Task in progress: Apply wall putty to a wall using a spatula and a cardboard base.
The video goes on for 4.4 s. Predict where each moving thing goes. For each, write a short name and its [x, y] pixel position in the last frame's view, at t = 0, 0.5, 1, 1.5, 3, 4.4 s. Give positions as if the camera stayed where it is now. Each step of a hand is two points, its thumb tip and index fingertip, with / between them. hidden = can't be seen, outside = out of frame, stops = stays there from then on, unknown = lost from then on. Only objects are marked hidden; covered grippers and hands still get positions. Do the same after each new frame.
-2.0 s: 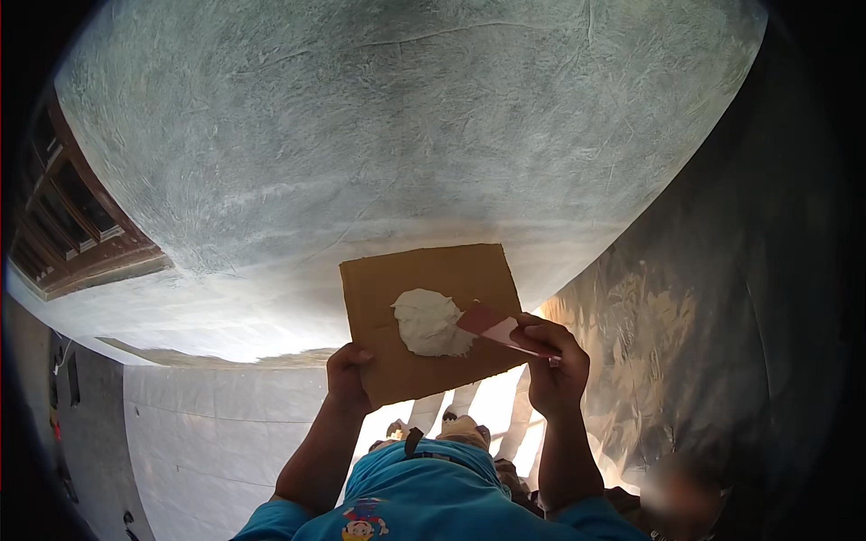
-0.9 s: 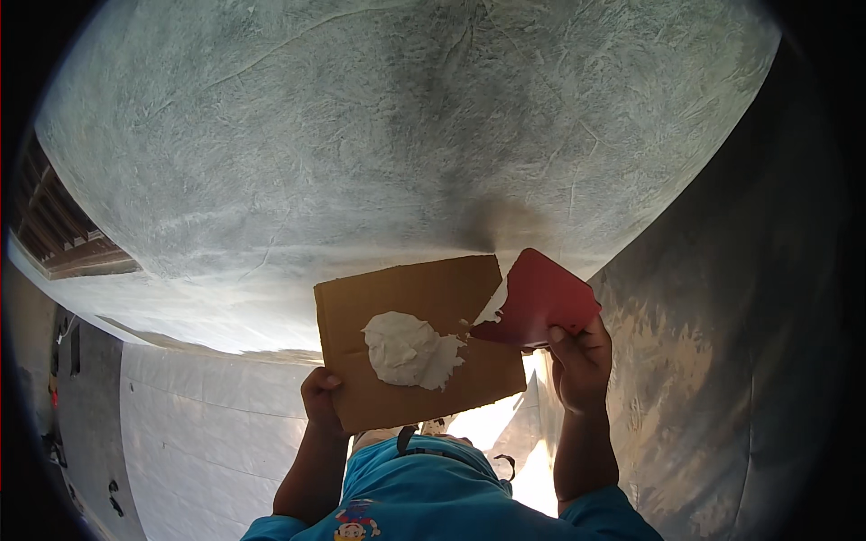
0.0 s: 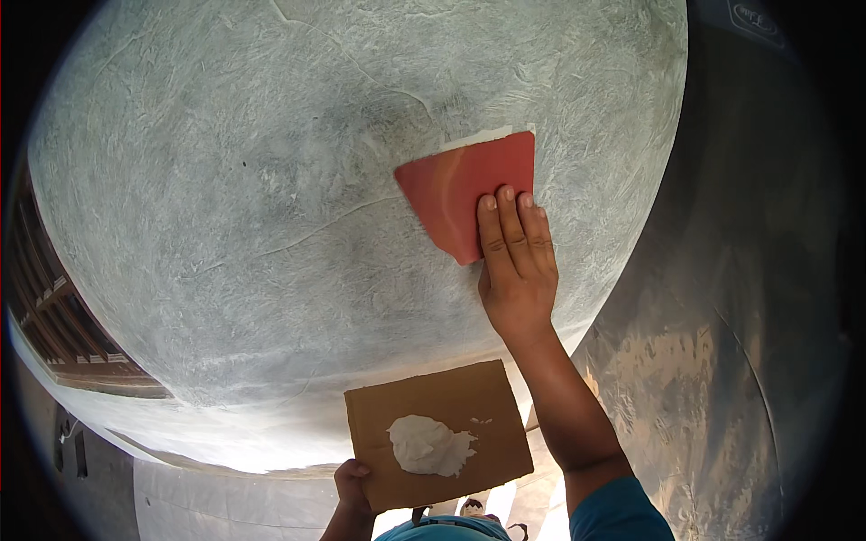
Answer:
red plastic spatula: [467, 189] [514, 219] [494, 254] [524, 235] [484, 221] [565, 227]
right hand: [495, 244]/[483, 199] [550, 271]/[537, 224] [524, 299]/[499, 269] [542, 324]/[583, 228] [496, 273]/[486, 241] [582, 272]/[581, 236]

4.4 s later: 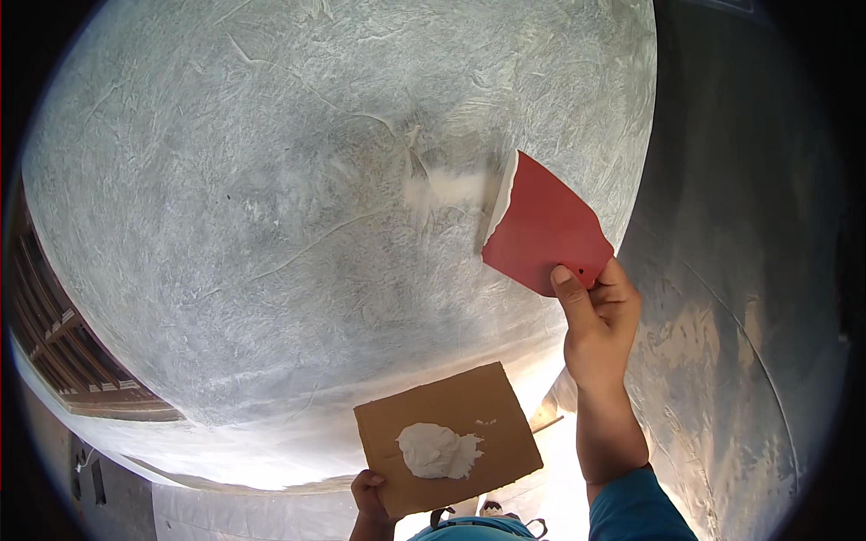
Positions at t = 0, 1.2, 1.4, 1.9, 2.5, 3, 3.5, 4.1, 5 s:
red plastic spatula: [543, 229] [446, 262] [501, 255] [457, 291] [470, 256] [496, 257] [492, 279] [454, 293] [494, 203]
right hand: [563, 271]/[559, 235] [466, 309]/[457, 267] [519, 305]/[516, 258] [489, 324]/[474, 282] [487, 297]/[472, 251] [518, 293]/[500, 251] [524, 308]/[510, 260] [474, 334]/[463, 291] [519, 265]/[507, 215]

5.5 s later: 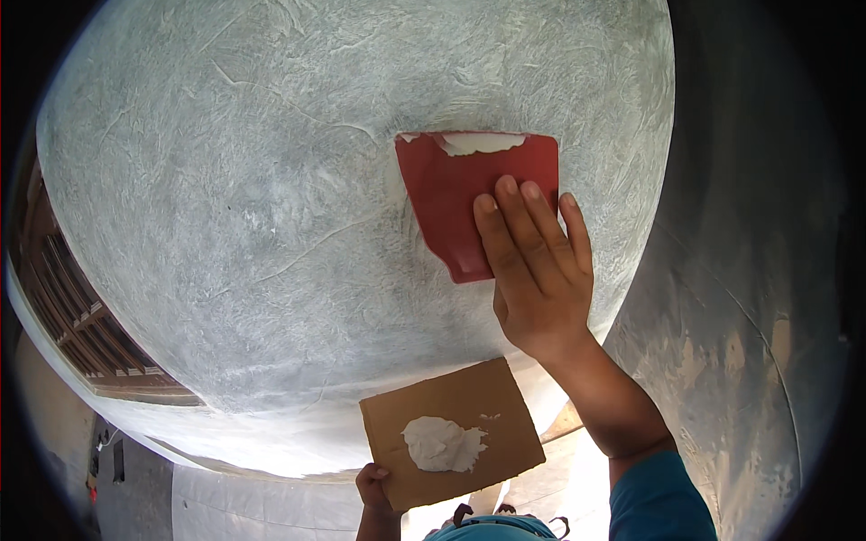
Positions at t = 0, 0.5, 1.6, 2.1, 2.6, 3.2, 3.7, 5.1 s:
red plastic spatula: [474, 197] [443, 198] [484, 310] [488, 298] [491, 306] [494, 314] [475, 242] [478, 287]
right hand: [492, 267]/[481, 219] [469, 267]/[447, 220] [520, 332]/[507, 288] [509, 335]/[497, 299] [526, 338]/[507, 305] [522, 345]/[506, 309] [481, 290]/[473, 248] [511, 319]/[492, 287]

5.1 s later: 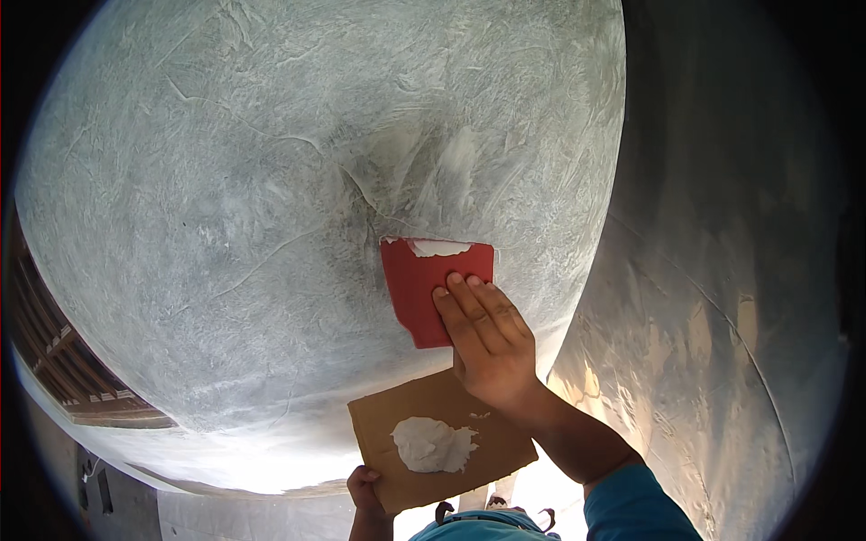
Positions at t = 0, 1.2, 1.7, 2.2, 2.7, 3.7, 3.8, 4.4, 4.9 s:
red plastic spatula: [436, 287] [433, 283] [481, 197] [445, 243] [473, 244] [488, 268] [495, 234] [515, 267] [475, 309]
left hand: [365, 473]/[393, 441] [365, 470]/[392, 440] [369, 472]/[395, 442] [368, 473]/[394, 442] [355, 477]/[379, 445] [356, 474]/[381, 444] [357, 474]/[383, 444] [351, 470]/[376, 439] [351, 470]/[376, 440]
right hand: [472, 317]/[450, 286] [452, 324]/[441, 287] [497, 251]/[490, 208] [476, 283]/[457, 240] [479, 284]/[478, 241] [504, 308]/[499, 261] [503, 280]/[506, 230] [522, 303]/[519, 255] [490, 330]/[484, 291]

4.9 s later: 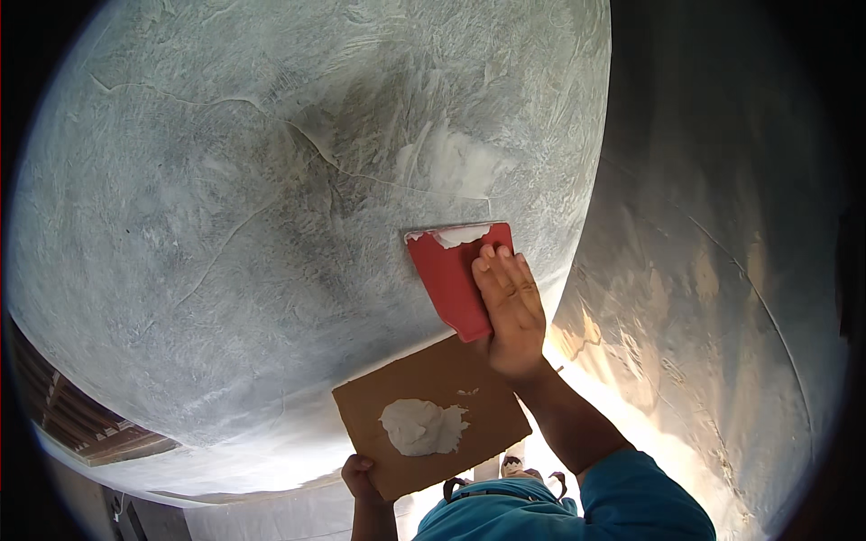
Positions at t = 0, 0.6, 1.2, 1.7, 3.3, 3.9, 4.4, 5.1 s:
red plastic spatula: [461, 275] [469, 335] [494, 416] [486, 418] [482, 232] [529, 222] [482, 275] [506, 285]
left hand: [358, 462]/[379, 426] [362, 465]/[386, 429] [367, 468]/[393, 433] [372, 466]/[397, 428] [362, 461]/[384, 422] [360, 462]/[382, 425] [360, 466]/[383, 430] [360, 469]/[382, 433]
right hand: [481, 296]/[469, 254] [500, 357]/[478, 329] [513, 419]/[495, 409] [507, 431]/[490, 414] [491, 268]/[484, 227] [533, 275]/[539, 227] [494, 308]/[484, 272] [523, 305]/[508, 279]

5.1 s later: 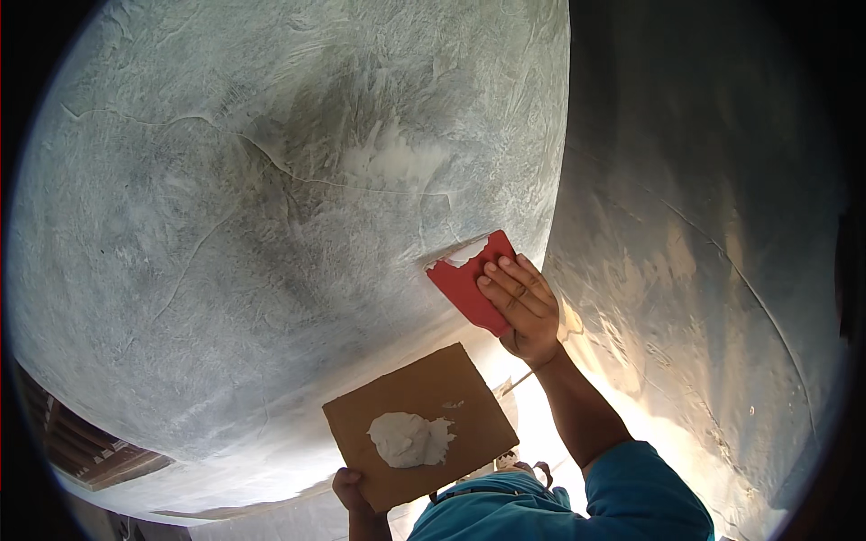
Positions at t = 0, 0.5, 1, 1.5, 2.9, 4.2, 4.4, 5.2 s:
brown cardboard base with white putty: [421, 427] [423, 424] [426, 422] [426, 423] [403, 439] [428, 425] [438, 423] [459, 411]
red plastic spatula: [476, 279] [463, 276] [446, 273] [521, 240] [473, 234] [451, 239] [444, 300] [488, 276]
left hand: [348, 473]/[368, 436] [350, 471]/[370, 433] [353, 471]/[373, 432] [355, 471]/[374, 432] [335, 480]/[354, 446] [355, 464]/[375, 429] [368, 464]/[387, 427] [404, 470]/[414, 434]
right hand: [496, 298]/[478, 272] [489, 294]/[468, 265] [473, 295]/[449, 270] [513, 284]/[519, 240] [475, 280]/[489, 233] [474, 274]/[457, 238] [463, 324]/[443, 307] [506, 301]/[486, 287]

